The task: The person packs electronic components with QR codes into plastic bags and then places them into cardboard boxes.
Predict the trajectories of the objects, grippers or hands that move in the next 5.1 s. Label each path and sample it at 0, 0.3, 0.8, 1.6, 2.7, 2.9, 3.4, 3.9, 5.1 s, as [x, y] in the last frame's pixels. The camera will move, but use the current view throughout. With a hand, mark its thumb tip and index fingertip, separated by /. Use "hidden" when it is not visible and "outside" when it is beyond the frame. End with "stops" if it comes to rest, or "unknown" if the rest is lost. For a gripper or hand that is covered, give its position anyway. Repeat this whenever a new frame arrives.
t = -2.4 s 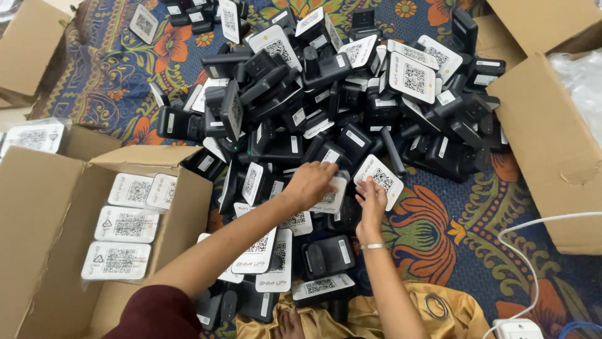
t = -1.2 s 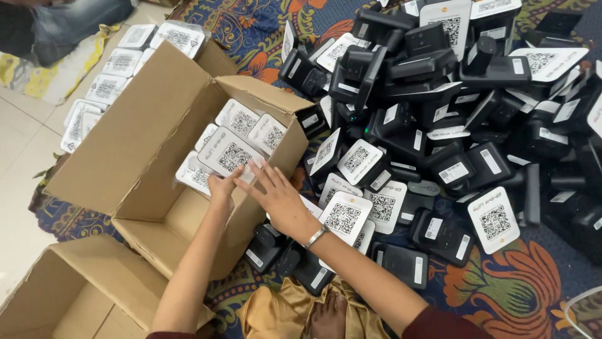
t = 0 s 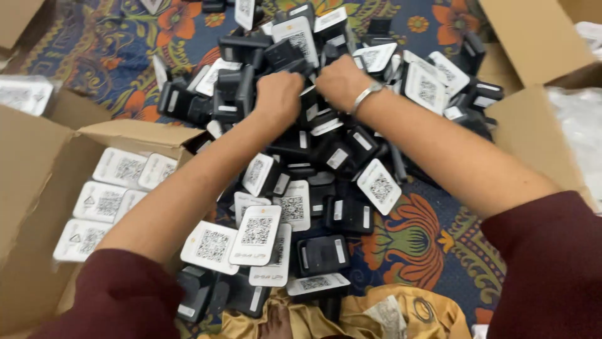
clear plastic bag: hidden hidden hidden hidden [448, 95] [442, 104] [441, 92] [428, 85] [434, 78]
left hand: [290, 92]/[292, 93] [456, 110]/[457, 112] [547, 163]/[543, 139] [453, 137]/[453, 118] [411, 78]/[421, 106] [408, 105]/[415, 120] [384, 68]/[394, 87] [368, 58]/[374, 63] [356, 39]/[356, 55]
right hand: [329, 92]/[334, 92] [486, 105]/[481, 94] [587, 191]/outside [572, 154]/[564, 146] [471, 80]/[466, 66] [468, 94]/[461, 70] [498, 71]/[497, 53] [503, 63]/[511, 48] [502, 68]/[483, 42]

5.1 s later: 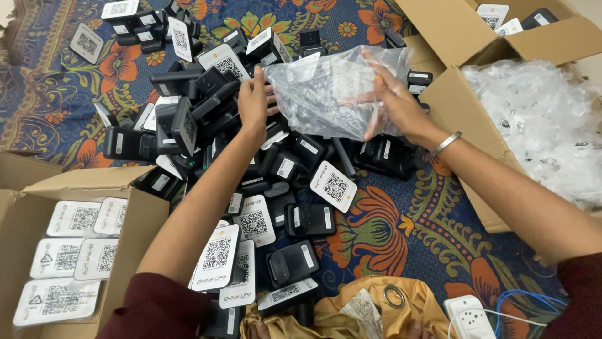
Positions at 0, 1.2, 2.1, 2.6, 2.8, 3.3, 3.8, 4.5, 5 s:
clear plastic bag: [334, 94] [354, 102] [341, 129] [323, 141] [321, 140] [327, 131] [319, 124] [326, 130] [308, 114]
black QR code device: [342, 157] [342, 157] [342, 157] [342, 157] [342, 157] [342, 157] [342, 157] [344, 174] [353, 146]
left hand: [257, 70]/[265, 83] [290, 106]/[292, 118] [327, 101]/[294, 82] [349, 122]/[343, 95] [350, 119]/[336, 95] [350, 109]/[322, 84] [303, 103]/[307, 95] [309, 113]/[314, 96] [286, 95]/[293, 73]
right hand: [377, 78]/[361, 56] [397, 87]/[391, 59] [390, 89]/[365, 78] [391, 76]/[342, 85] [383, 76]/[332, 85] [381, 72]/[324, 84] [387, 99]/[374, 119] [352, 171]/[349, 179] [374, 142]/[369, 147]

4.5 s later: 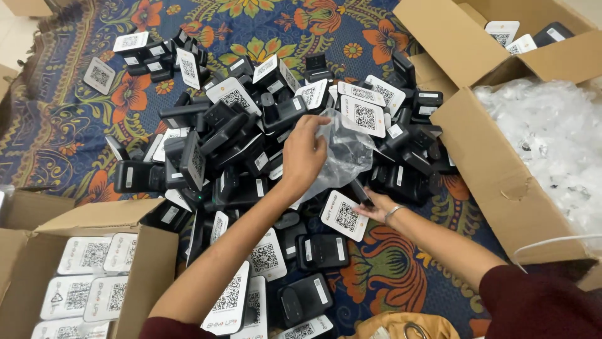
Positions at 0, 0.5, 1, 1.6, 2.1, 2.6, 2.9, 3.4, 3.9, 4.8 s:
clear plastic bag: [340, 155] [322, 140] [358, 167] [405, 202] [390, 206] [400, 198] [401, 235] [402, 247] [398, 243] [399, 253]
black QR code device: [357, 191] [367, 168] [467, 102] [409, 154] [403, 180] [390, 203] [395, 248] [397, 268] stops
left hand: [322, 139]/[327, 122] [299, 122]/[307, 101] [336, 125]/[349, 107] [346, 129]/[365, 112] [366, 180]/[380, 145] [433, 206]/[441, 168] [436, 230]/[436, 193] [386, 217]/[423, 201] [353, 184]/[357, 179] [388, 233]/[383, 219]
right hand: [364, 187]/[361, 195] [389, 162]/[383, 167] [498, 74]/[453, 86] [454, 119]/[430, 136] [421, 159]/[416, 170] [414, 190]/[411, 187] [410, 218]/[416, 223] [439, 231]/[410, 231] [457, 209]/[455, 202] [401, 235]/[395, 228]

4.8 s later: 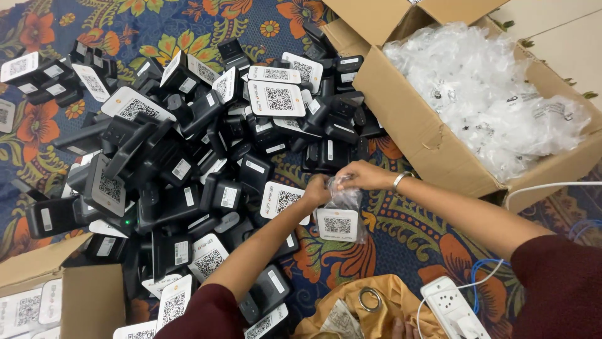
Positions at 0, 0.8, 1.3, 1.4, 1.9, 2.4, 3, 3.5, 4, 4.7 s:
clear plastic bag: [340, 209] [319, 194] [110, 222] [41, 264] outside outside outside stops
black QR code device: [338, 223] [320, 192] [115, 221] [50, 260] outside outside outside stops
left hand: [337, 193]/[331, 182] [304, 184]/[303, 184] [145, 223]/[142, 203] [102, 268]/[84, 246] outside/[53, 330] outside/[114, 338] [39, 323]/[41, 317] [151, 191]/[142, 185] [207, 139]/[185, 128] [405, 112]/[395, 86]
right hand: [339, 192]/[334, 187] [309, 143]/[313, 151] [153, 218]/[154, 205] [116, 258]/[85, 224] [131, 324]/[79, 335] [119, 327]/outside [137, 265]/[72, 286] [251, 237]/[245, 225] [321, 22]/outside [446, 110]/[464, 118]

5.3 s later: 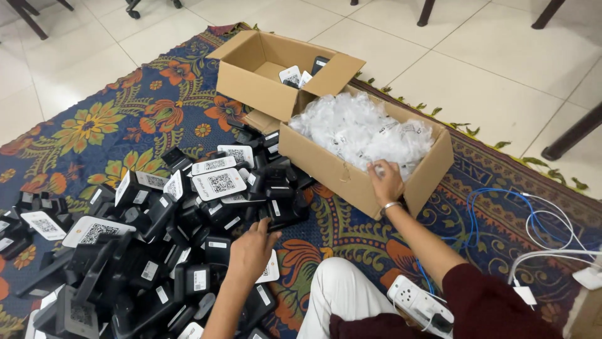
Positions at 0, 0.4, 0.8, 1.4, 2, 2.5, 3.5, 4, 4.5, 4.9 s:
clear plastic bag: [384, 168] [246, 268] outside [193, 332] outside [222, 317] [201, 313] outside outside outside
left hand: [281, 238]/[269, 225] [244, 289]/[217, 271] outside outside outside/[140, 337] outside/[105, 338] outside/[207, 319] outside outside outside
right hand: [368, 165]/[374, 167] [257, 261]/[260, 256] [218, 333]/[217, 325] [234, 308]/[230, 307] [219, 323]/[225, 314] [241, 281]/[241, 283] [239, 322]/[229, 312] outside/[171, 299] outside/[191, 296] outside/[201, 285]

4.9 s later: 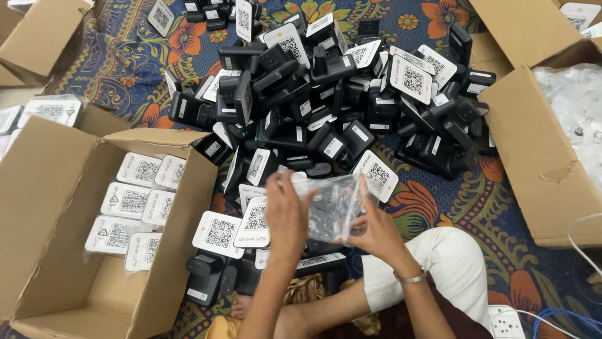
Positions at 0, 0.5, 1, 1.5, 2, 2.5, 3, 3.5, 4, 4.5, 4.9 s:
clear plastic bag: [334, 207] [324, 201] [325, 196] [341, 205] [324, 206] [331, 200] [317, 199] [309, 196] [307, 203] [315, 211] [320, 210]
black QR code device: [376, 175] [378, 178] [375, 190] [387, 219] [328, 210] [320, 201] [317, 209] [310, 207] [308, 212] [315, 221] [320, 217]
left hand: [317, 189]/[288, 172] [313, 202]/[307, 192] [310, 197]/[312, 177] [330, 203]/[340, 185] [360, 241]/[370, 212] [349, 218]/[371, 191] [298, 198]/[318, 174] [281, 194]/[283, 193] [272, 209]/[268, 205] [307, 190]/[305, 178] [307, 190]/[302, 179]
right hand: [337, 242]/[364, 173] [390, 182]/[403, 170] [390, 196]/[392, 192] [429, 196]/[408, 195] [361, 228]/[360, 214] [350, 206]/[344, 198] [325, 187]/[326, 188] [351, 200]/[328, 201] [338, 195]/[350, 171] [334, 217]/[329, 212] [319, 191]/[316, 191]

